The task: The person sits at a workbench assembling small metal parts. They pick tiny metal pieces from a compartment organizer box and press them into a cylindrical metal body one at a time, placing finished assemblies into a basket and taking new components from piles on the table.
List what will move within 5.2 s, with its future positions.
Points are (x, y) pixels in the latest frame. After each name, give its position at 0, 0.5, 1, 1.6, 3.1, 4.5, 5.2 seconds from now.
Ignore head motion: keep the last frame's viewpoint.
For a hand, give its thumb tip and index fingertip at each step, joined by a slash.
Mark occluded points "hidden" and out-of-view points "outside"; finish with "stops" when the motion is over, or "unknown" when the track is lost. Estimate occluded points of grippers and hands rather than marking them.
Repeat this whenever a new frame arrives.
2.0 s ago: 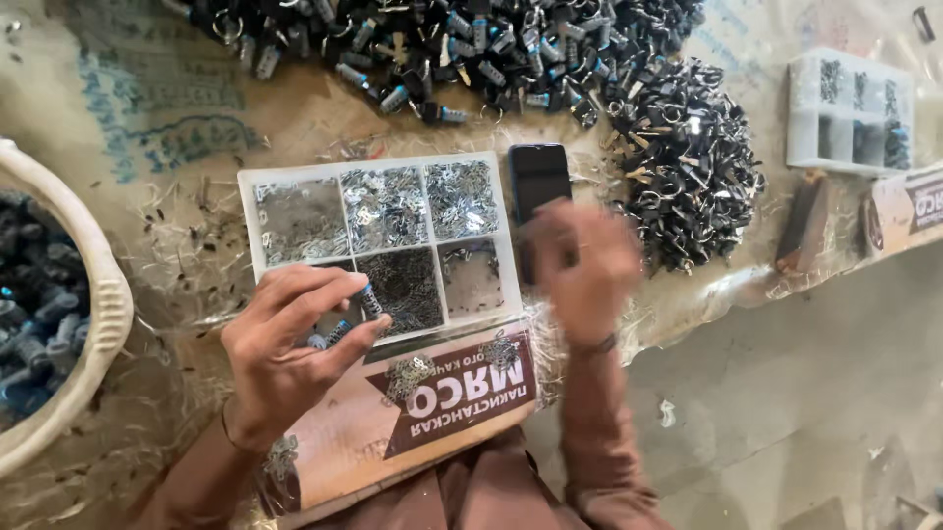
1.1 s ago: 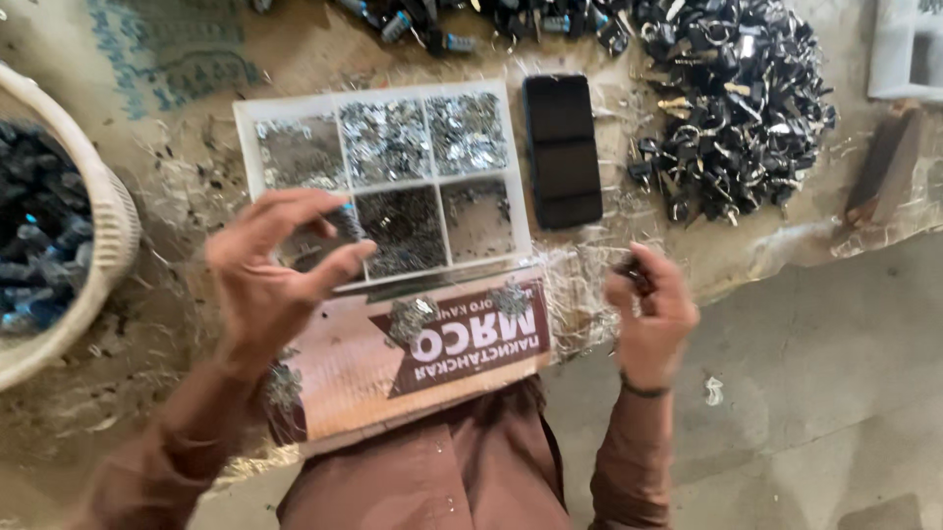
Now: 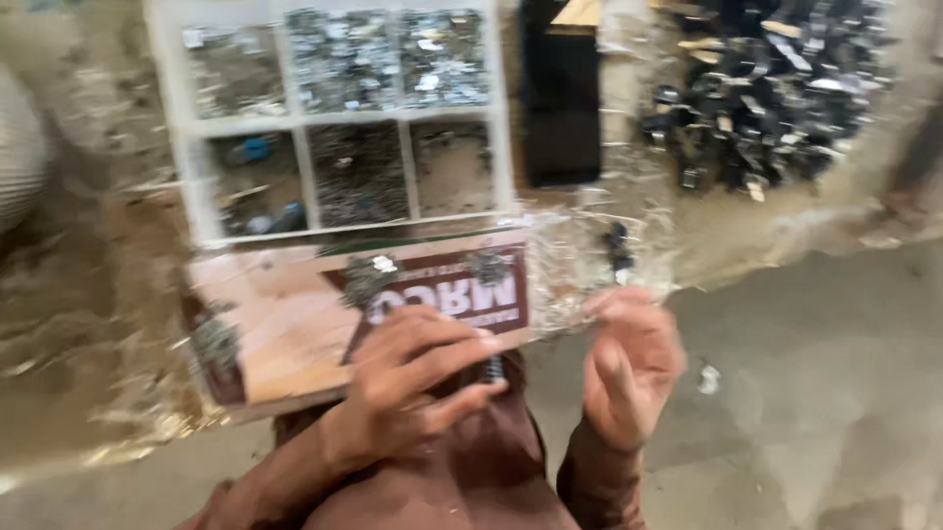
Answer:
blue-capped lock cylinder: (494, 367) (215, 449) (246, 459) (366, 470) (271, 437) (368, 356) (344, 368)
left hand: (495, 387)/(486, 347) (249, 448)/(179, 444) (272, 464)/(214, 451) (379, 485)/(348, 449) (293, 455)/(247, 418) (365, 376)/(355, 332) (340, 396)/(322, 345)
right hand: (607, 353)/(614, 313) (365, 455)/(348, 411) (373, 445)/(365, 376) (400, 447)/(408, 453) (392, 431)/(362, 420) (405, 353)/(405, 328) (402, 364)/(394, 342)

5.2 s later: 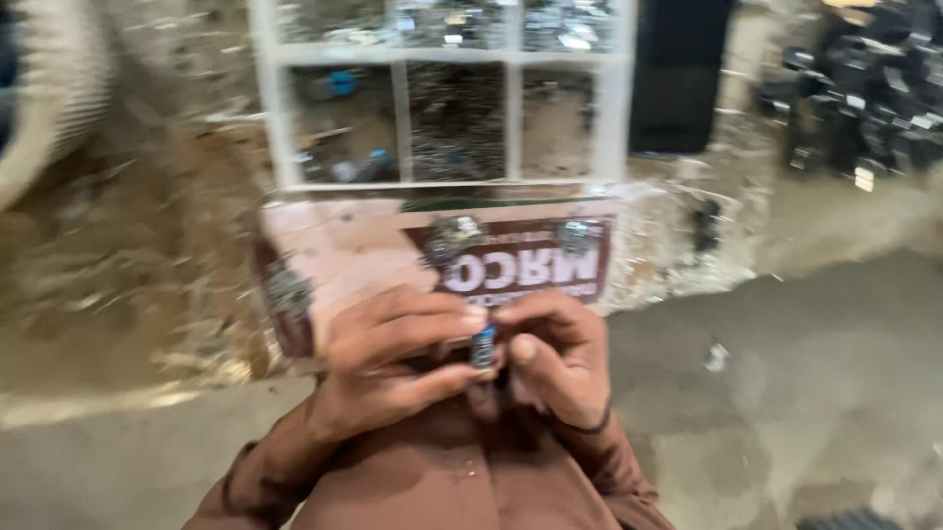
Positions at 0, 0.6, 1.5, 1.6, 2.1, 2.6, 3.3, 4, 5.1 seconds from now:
blue-capped lock cylinder: (483, 346) (500, 337) (517, 332) (484, 314) (476, 288) (568, 329) (588, 317) (607, 313) (598, 310)
left hand: (473, 371)/(468, 323) (503, 363)/(493, 328) (510, 350)/(498, 318) (484, 333)/(459, 301) (482, 307)/(454, 270) (563, 352)/(557, 303) (578, 343)/(584, 296) (591, 329)/(610, 289) (583, 334)/(594, 289)
right hand: (520, 342)/(508, 318) (505, 342)/(514, 316) (522, 339)/(524, 318) (505, 330)/(518, 295) (511, 323)/(538, 254) (581, 362)/(590, 347) (619, 326)/(639, 319) (610, 310)/(620, 311) (571, 329)/(581, 302)

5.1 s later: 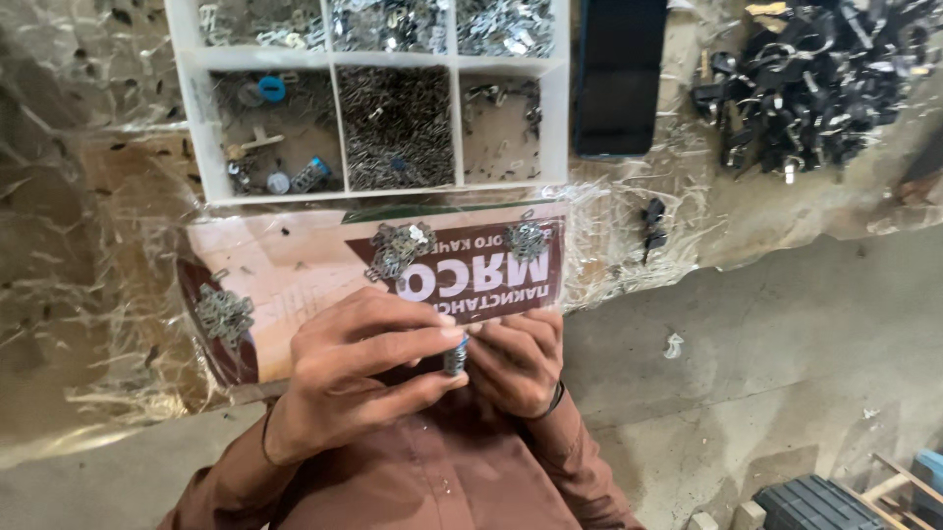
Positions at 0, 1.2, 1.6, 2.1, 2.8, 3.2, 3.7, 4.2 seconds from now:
blue-capped lock cylinder: (457, 353) (458, 361) (450, 347) (462, 346) (478, 354) (482, 353) (481, 359) (355, 327)
left hand: (446, 378)/(446, 333) (447, 383)/(448, 335) (443, 373)/(437, 323) (454, 367)/(451, 322) (466, 377)/(470, 324) (471, 379)/(475, 328) (471, 374)/(482, 331) (366, 354)/(332, 302)
right hand: (464, 361)/(467, 334) (490, 359)/(504, 355) (475, 380)/(479, 369) (498, 347)/(506, 334) (496, 340)/(537, 353) (503, 345)/(551, 352) (501, 354)/(527, 324) (423, 345)/(444, 284)

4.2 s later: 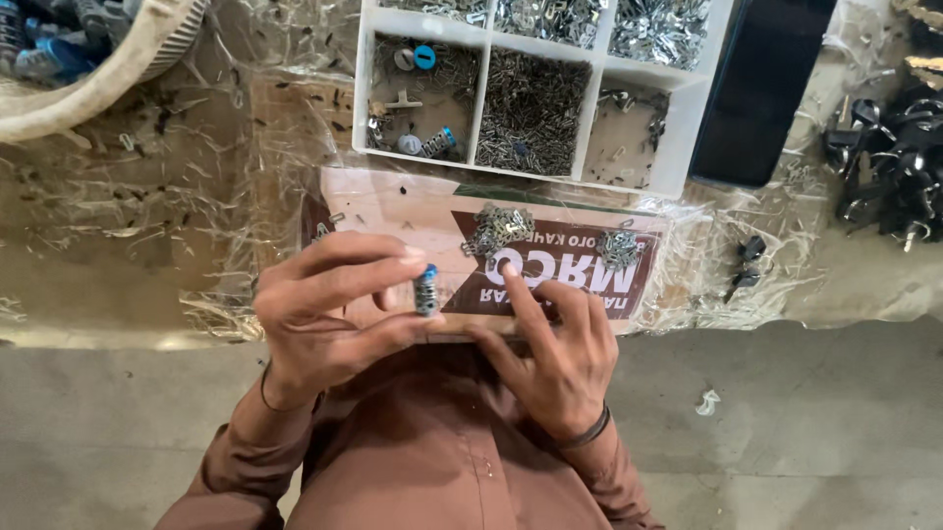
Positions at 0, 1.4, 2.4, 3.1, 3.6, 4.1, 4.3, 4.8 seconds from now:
blue-capped lock cylinder: (426, 290) (534, 341) (529, 331) (541, 340) (539, 342) (527, 323) (523, 320) (514, 327)
black-headed keys on a ring: (747, 264) (747, 264) (747, 264) (747, 264) (747, 264) (747, 264) (763, 262) (569, 335)
left hand: (429, 319)/(412, 261) (516, 354)/(536, 318) (519, 350)/(528, 306) (528, 365)/(537, 314) (528, 361)/(539, 314) (506, 334)/(524, 311) (498, 325)/(517, 307) (502, 331)/(512, 309)
right hand: (476, 328)/(512, 272) (544, 349)/(562, 334) (533, 347)/(539, 329) (558, 362)/(582, 362) (557, 355)/(568, 328) (730, 269)/(766, 259) (742, 250)/(770, 242) (556, 335)/(584, 318)

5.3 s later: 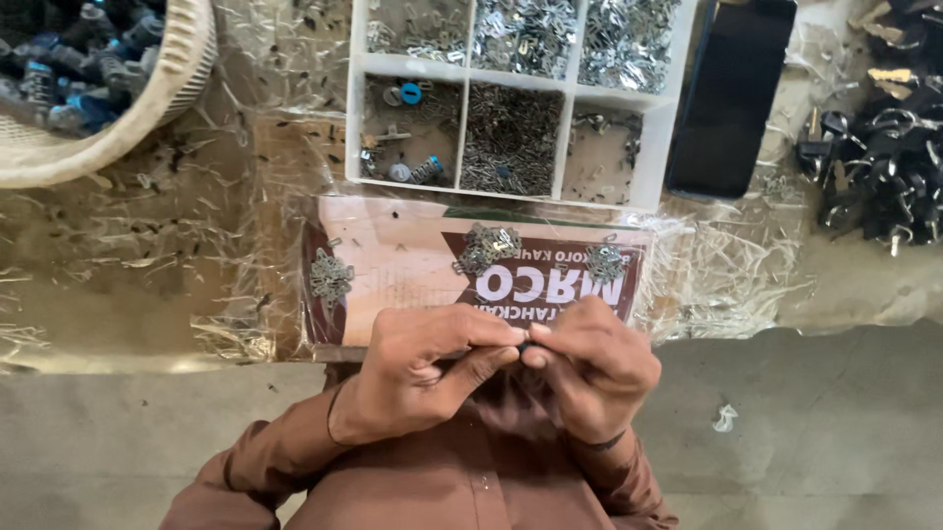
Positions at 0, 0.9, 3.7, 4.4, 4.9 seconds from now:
blue-capped lock cylinder: (426, 171) (426, 171) hidden (507, 350) (486, 230)
left hand: (508, 352)/(508, 334) (406, 323)/(372, 290) (417, 154)/(423, 136) (479, 369)/(509, 316) (486, 262)/(487, 205)
right hand: (524, 343)/(539, 328) (716, 198)/(694, 177) outside (519, 339)/(526, 323) (570, 272)/(594, 248)

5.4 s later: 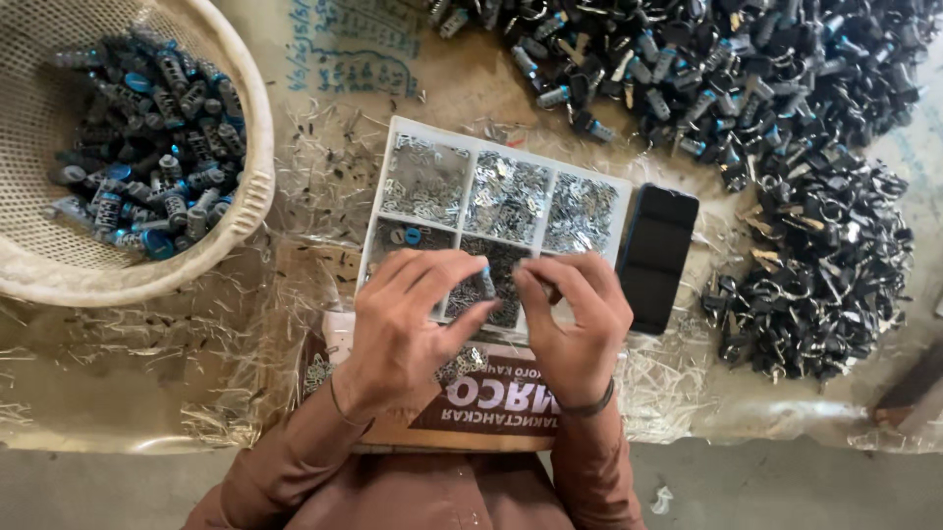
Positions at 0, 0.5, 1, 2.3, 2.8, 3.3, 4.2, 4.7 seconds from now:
blue-capped lock cylinder: (485, 284) (495, 306) (497, 310) (492, 300) (492, 302) (488, 305) (488, 307) (489, 316)
left hand: (487, 303)/(477, 260) (486, 331)/(489, 282) (483, 335)/(488, 293) (482, 331)/(482, 287) (486, 331)/(482, 286) (474, 320)/(483, 287) (478, 333)/(482, 292) (476, 334)/(486, 299)
right hand: (518, 276)/(528, 265) (516, 314)/(512, 308) (512, 323)/(512, 313) (511, 302)/(517, 291) (507, 307)/(516, 294) (498, 312)/(507, 307) (511, 326)/(519, 312) (510, 325)/(522, 315)

